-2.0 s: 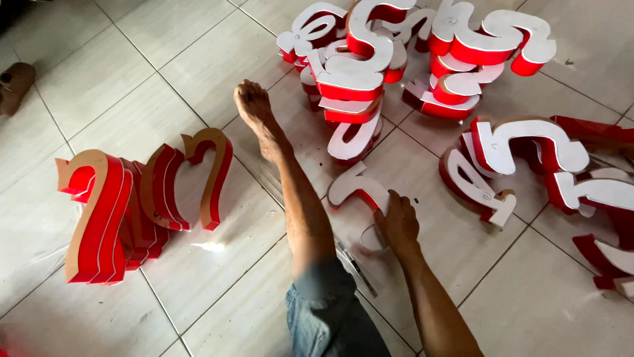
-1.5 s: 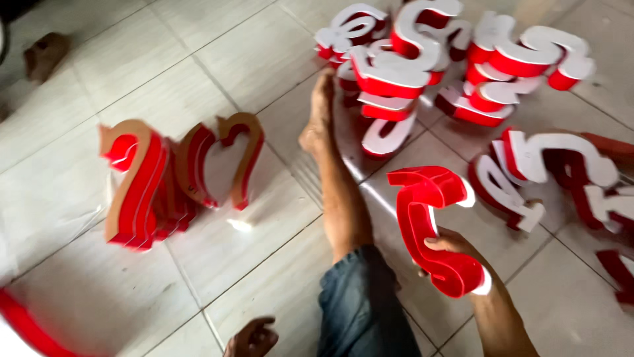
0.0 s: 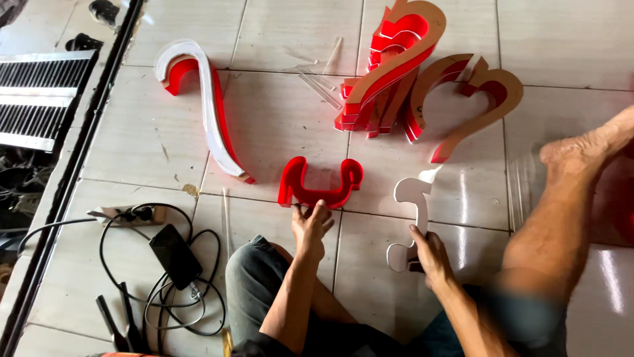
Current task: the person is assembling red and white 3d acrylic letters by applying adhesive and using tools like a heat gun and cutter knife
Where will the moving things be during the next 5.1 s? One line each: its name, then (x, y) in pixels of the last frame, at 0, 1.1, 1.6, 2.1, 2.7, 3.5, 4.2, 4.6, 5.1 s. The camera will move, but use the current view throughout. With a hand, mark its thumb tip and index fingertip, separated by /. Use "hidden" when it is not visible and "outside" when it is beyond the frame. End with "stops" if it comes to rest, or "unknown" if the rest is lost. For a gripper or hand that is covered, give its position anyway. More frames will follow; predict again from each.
white U-shaped letter face: (420, 216) (371, 238) (371, 241) (370, 251) (374, 247) (365, 245) (356, 248) (379, 250) (409, 263)
clear acrylic strip: (333, 56) (333, 56) (333, 56) (333, 56) (295, 102) (313, 197) (330, 216) (351, 204) (332, 216)
left hand: (322, 199)/(304, 201) (342, 258)/(343, 232) (262, 196)/(258, 180) (327, 92)/(333, 66) (289, 127)/(295, 117) (308, 217)/(311, 215) (331, 225)/(333, 227) (328, 208)/(331, 208) (288, 219)/(287, 204)
right hand: (409, 226)/(416, 237) (399, 248)/(407, 224) (404, 250)/(410, 227) (409, 253)/(409, 242) (408, 262)/(414, 234) (401, 253)/(406, 232) (377, 241)/(394, 215) (401, 256)/(404, 231) (423, 262)/(429, 244)

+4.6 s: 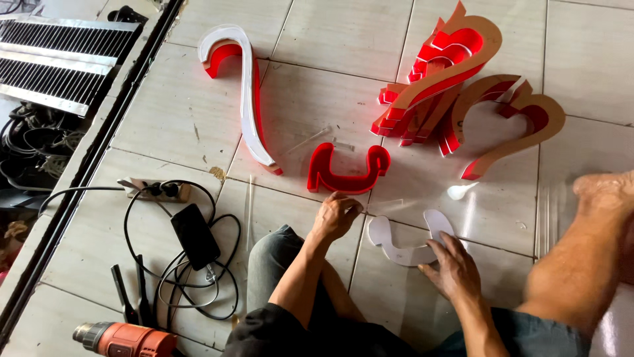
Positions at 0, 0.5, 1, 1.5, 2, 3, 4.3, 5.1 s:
white U-shaped letter face: (407, 256) (436, 273) stops
orange heat gun: (132, 342) (132, 342) (133, 342) (127, 341) (169, 290) (362, 206) (367, 211) (368, 206)
clear acrylic strip: (384, 206) (349, 221) stops
left hand: (359, 207)/(361, 208) (323, 213)/(322, 198) outside outside (183, 338)/(178, 338) (363, 243)/(349, 245) (366, 247)/(354, 250) (368, 243)/(355, 247)
right hand: (423, 266)/(430, 241) (446, 274)/(452, 258) (490, 259)/(498, 242) (482, 262)/(489, 244) (477, 261)/(483, 244) (461, 252)/(465, 237) stops

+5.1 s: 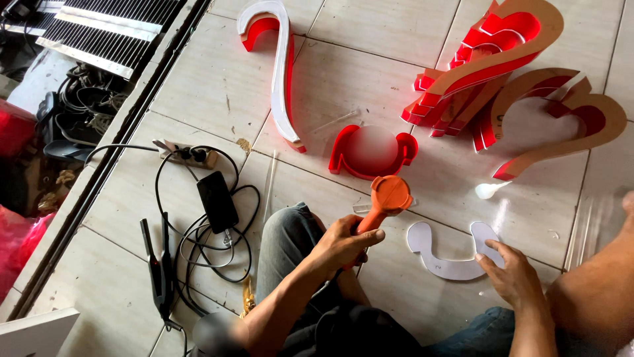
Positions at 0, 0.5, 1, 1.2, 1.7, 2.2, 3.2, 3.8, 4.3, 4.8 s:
orange heat gun: (389, 196) (404, 199) (404, 197) (407, 198) (396, 196) (397, 193) (401, 191) (383, 191) (400, 193) (400, 194)
left hand: (384, 232)/(370, 236) (396, 234)/(381, 239) (394, 232)/(381, 236) (398, 233)/(384, 237) (389, 230)/(379, 234) (390, 228)/(379, 234) (394, 226)/(385, 229) (379, 226)/(367, 234) (393, 228)/(380, 234) (394, 228)/(384, 232)

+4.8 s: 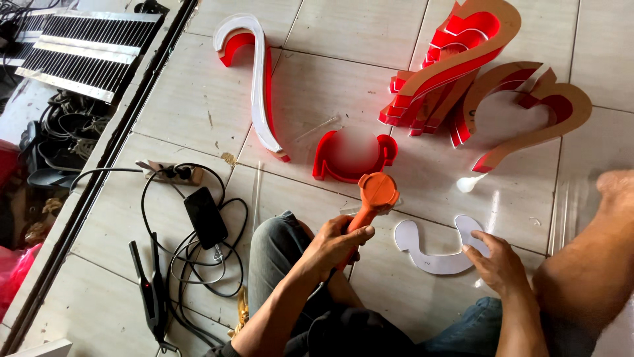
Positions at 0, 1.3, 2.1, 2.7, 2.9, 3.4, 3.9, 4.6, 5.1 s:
orange heat gun: (376, 193) (339, 198) (345, 197) (365, 193) (372, 190) (389, 185) (371, 192) (354, 196) (373, 190)
left hand: (372, 227)/(365, 232) (337, 233)/(330, 243) (341, 232)/(335, 242) (362, 226)/(351, 236) (369, 223)/(362, 229) (384, 218)/(376, 226) (366, 226)/(359, 233) (349, 229)/(344, 239) (369, 223)/(364, 230)

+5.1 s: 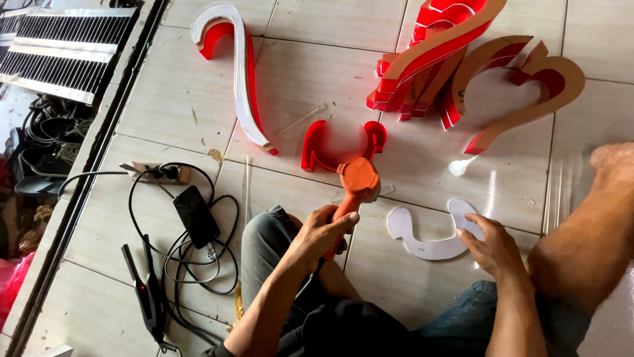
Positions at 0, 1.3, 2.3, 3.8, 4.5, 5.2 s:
orange heat gun: (359, 179) (330, 190) (358, 179) (332, 190) (350, 183) (364, 177)
left hand: (356, 214)/(352, 221) (328, 227)/(324, 235) (355, 214)/(352, 220) (329, 226)/(325, 235) (347, 217)/(339, 227) (360, 211)/(356, 219)

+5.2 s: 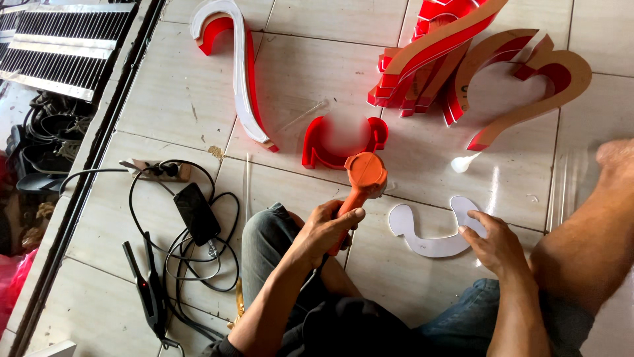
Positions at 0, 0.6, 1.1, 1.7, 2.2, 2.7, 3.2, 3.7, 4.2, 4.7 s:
orange heat gun: (366, 175) (355, 178) (327, 187) (356, 180) (366, 175) (330, 194) (359, 209) (131, 215) (111, 254) (91, 295)
clear acrylic strip: (390, 185) (390, 185) (390, 185) (390, 185) (390, 185) (390, 185) (390, 185) (390, 185) (291, 179) hidden
left hand: (361, 209)/(357, 217) (352, 211)/(346, 220) (325, 223)/(321, 233) (350, 210)/(347, 222) (355, 199)/(358, 217) (322, 222)/(325, 230) (349, 241)/(360, 224) (166, 255)/(115, 246) unknown
right hand: (463, 228)/(467, 213) (463, 228)/(469, 213) (463, 229)/(469, 215) (463, 229)/(468, 214) (463, 228)/(469, 214) (463, 229)/(468, 214) (462, 232)/(469, 217) (466, 234)/(472, 217) (391, 198)/(384, 181) (398, 193)/(393, 187)

